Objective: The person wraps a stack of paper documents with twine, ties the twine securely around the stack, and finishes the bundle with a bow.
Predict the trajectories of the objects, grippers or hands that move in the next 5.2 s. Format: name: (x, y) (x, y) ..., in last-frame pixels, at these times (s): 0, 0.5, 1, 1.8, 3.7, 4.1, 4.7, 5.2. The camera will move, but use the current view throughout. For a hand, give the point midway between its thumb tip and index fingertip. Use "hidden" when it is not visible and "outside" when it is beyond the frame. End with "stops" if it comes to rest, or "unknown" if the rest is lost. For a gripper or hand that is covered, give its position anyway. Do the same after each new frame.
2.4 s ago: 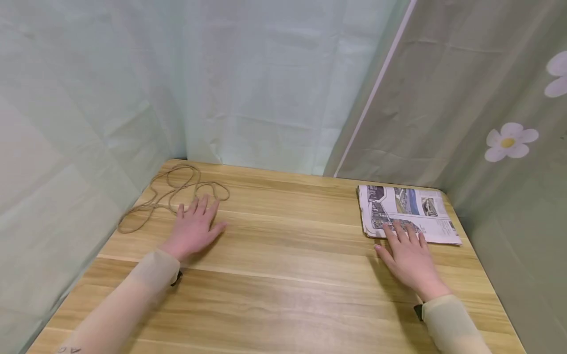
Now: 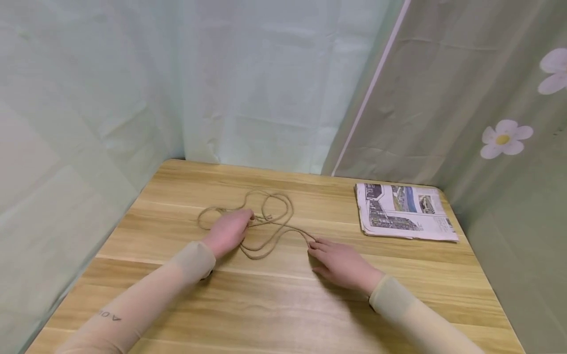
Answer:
brown twine: (266, 222) (270, 225) (270, 231) (275, 240) (294, 239) (293, 239) (292, 239) (292, 245)
left hand: (239, 223) (216, 220) (192, 206) (155, 208) (179, 213) unknown
right hand: (302, 259) (325, 257) (345, 258) (397, 273) (412, 275) (417, 262) (354, 252) (378, 254)

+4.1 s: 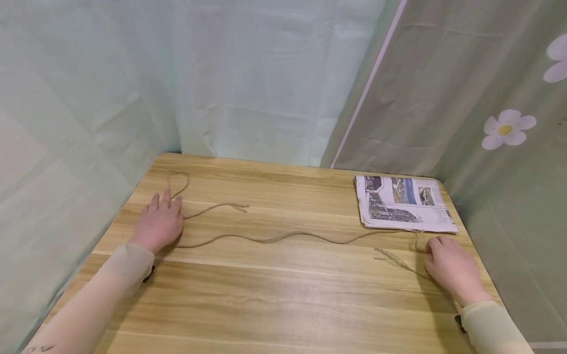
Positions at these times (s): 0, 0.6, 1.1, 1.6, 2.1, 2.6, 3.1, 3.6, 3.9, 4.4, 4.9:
right hand: (417, 255) (354, 246) (378, 247) (377, 247) (378, 249) (381, 249) (392, 250) (420, 247) (414, 250) (414, 250) (412, 245)

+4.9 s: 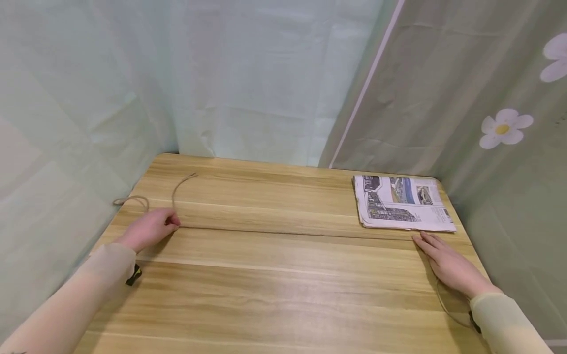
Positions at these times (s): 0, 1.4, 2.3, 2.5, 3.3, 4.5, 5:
stack of folded newspapers: (403, 203) (403, 203) (403, 203) (403, 203) (403, 203) (367, 200) (330, 197)
left hand: (168, 227) (167, 227) (172, 227) (181, 214) (276, 233) (298, 234) (278, 214)
right hand: (411, 244) (414, 252) (410, 246) (417, 237) (418, 214) (376, 212) (339, 211)

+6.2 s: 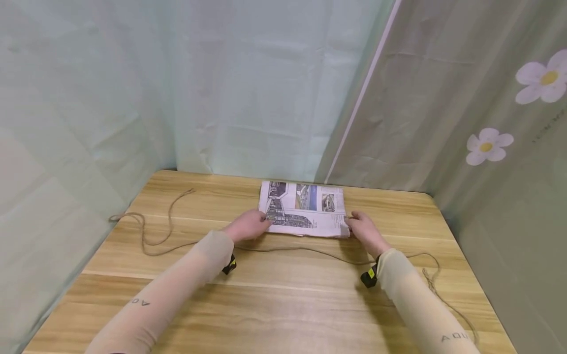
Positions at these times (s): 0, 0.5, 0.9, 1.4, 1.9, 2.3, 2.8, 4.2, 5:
stack of folded newspapers: (304, 208) (305, 209) (305, 208) (304, 207) (303, 204) (297, 227) (299, 240) (293, 252) (294, 247)
left hand: (260, 225) (259, 226) (259, 221) (258, 218) (243, 190) (251, 210) (259, 229) (250, 270) (249, 258)
right hand: (340, 216) (334, 218) (330, 216) (332, 216) (335, 210) (333, 211) (330, 212) (306, 243) (309, 238)

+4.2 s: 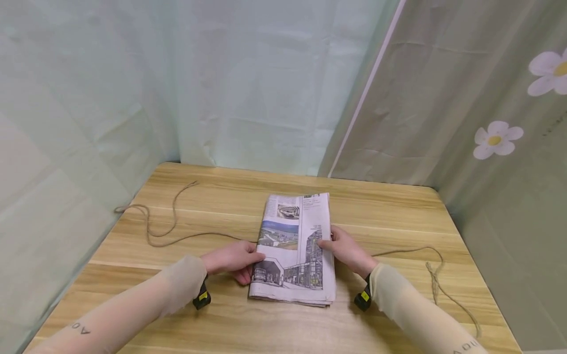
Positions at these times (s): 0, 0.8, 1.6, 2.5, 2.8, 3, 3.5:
brown twine: (232, 237) (232, 237) (232, 237) (232, 237) (232, 237) (232, 237) (251, 239)
left hand: (253, 263) (252, 251) (264, 233) (243, 220) (195, 209) (175, 214) (156, 227)
right hand: (308, 237) (311, 232) (309, 234) (306, 237) (301, 236) (290, 238) (271, 247)

